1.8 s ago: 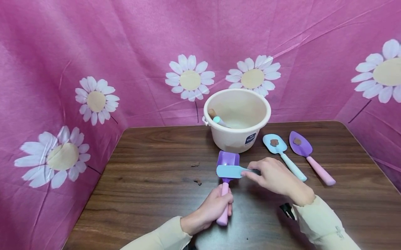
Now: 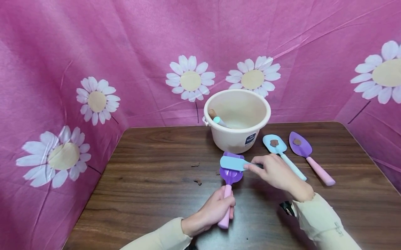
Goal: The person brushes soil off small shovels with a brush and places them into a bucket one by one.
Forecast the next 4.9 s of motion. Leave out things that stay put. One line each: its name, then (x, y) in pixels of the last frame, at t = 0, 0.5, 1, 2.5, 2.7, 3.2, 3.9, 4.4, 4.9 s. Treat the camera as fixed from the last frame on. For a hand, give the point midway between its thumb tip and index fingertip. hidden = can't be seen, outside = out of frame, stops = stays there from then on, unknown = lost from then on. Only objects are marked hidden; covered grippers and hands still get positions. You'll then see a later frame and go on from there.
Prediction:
light blue brush: (240, 165) (248, 151) (238, 169) (240, 166) (244, 160) (256, 154) (259, 149) (241, 170) (242, 177)
left hand: (240, 204) (242, 206) (236, 198) (237, 202) (237, 204) (236, 203) (231, 191) (238, 195) (242, 198)
right hand: (253, 170) (259, 158) (255, 175) (257, 172) (258, 166) (268, 161) (271, 157) (256, 177) (259, 184)

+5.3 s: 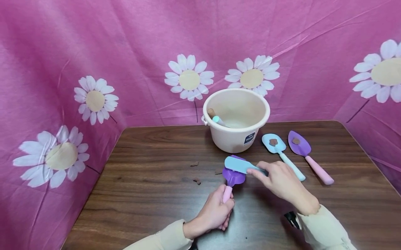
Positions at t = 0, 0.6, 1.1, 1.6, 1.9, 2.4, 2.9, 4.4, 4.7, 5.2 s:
purple square shovel with pink handle: (230, 185) (230, 185) (229, 185) (231, 186) (229, 184) (230, 186) (232, 189) (231, 190) (225, 182) (223, 181)
light blue brush: (245, 167) (246, 164) (246, 162) (252, 154) (257, 146) (240, 175) (250, 162) (248, 158) (251, 153) (233, 173)
left hand: (238, 203) (238, 204) (237, 204) (238, 204) (237, 203) (237, 203) (238, 208) (239, 204) (237, 197) (237, 191)
right hand: (258, 175) (259, 173) (259, 171) (264, 163) (273, 158) (254, 182) (265, 170) (263, 167) (263, 163) (247, 180)

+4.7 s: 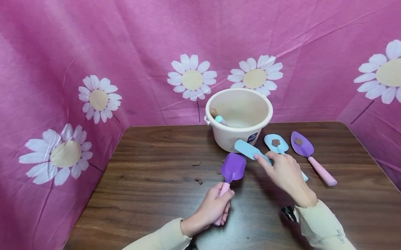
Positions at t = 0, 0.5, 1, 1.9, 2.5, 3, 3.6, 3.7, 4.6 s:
purple square shovel with pink handle: (227, 182) (225, 181) (225, 179) (228, 183) (235, 189) (228, 180) (230, 183) (230, 183) (227, 182)
light blue brush: (253, 153) (235, 173) (240, 161) (232, 171) (249, 155) (241, 171) (249, 155) (251, 153) (246, 159)
left hand: (239, 197) (239, 191) (238, 194) (240, 196) (246, 203) (242, 196) (243, 200) (242, 200) (237, 201)
right hand: (265, 163) (250, 180) (254, 171) (247, 177) (262, 163) (259, 178) (265, 165) (267, 163) (262, 168)

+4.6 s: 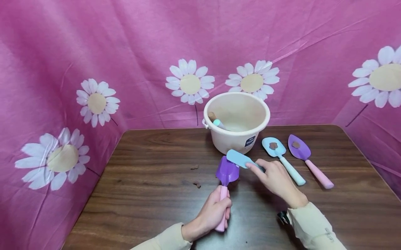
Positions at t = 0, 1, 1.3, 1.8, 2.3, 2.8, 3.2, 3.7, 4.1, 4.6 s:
purple square shovel with pink handle: (225, 185) (223, 182) (221, 179) (225, 183) (224, 182) (225, 181) (223, 179) (215, 164) (212, 146) (217, 121)
light blue brush: (244, 162) (234, 175) (234, 171) (246, 153) (232, 175) (253, 156) (258, 157) (258, 164) (259, 165) (258, 167)
left hand: (235, 204) (234, 199) (231, 196) (234, 201) (233, 198) (233, 201) (231, 197) (220, 180) (218, 158) (216, 130)
right hand: (259, 171) (250, 183) (249, 179) (261, 164) (250, 181) (270, 165) (274, 167) (275, 172) (276, 173) (274, 175)

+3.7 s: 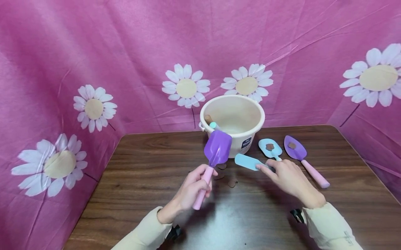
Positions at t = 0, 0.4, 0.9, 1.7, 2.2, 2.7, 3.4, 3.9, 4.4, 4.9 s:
purple square shovel with pink handle: (212, 166) (209, 148) (213, 123) (229, 118) (230, 130) stops
light blue brush: (254, 165) (255, 166) (254, 168) (252, 170) (258, 168) (281, 157) (311, 146) (309, 147) (305, 147) (303, 148)
left hand: (217, 182) (214, 160) (212, 132) (229, 129) (231, 115) (229, 123) (276, 169) (295, 175) (296, 177) (289, 177)
right hand: (271, 172) (272, 173) (270, 175) (267, 177) (274, 176) (299, 167) (328, 159) (327, 161) (322, 159) (320, 160)

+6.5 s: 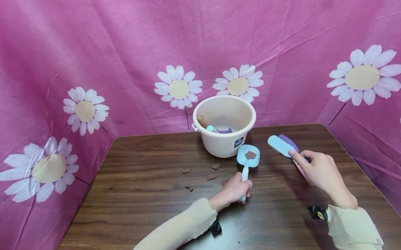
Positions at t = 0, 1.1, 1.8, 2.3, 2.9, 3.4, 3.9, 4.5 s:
light blue brush: (286, 149) (241, 175) (240, 178) (242, 170) (243, 167) (243, 164) (242, 163) (248, 156)
light blue shovel with pale handle: (246, 168) (233, 182) (230, 183) stops
left hand: (254, 190) (244, 207) (241, 207) (240, 209) (240, 209) (241, 209) (240, 209) (237, 209)
right hand: (303, 160) (258, 182) (255, 185) (258, 180) (256, 176) (254, 172) (254, 171) (259, 168)

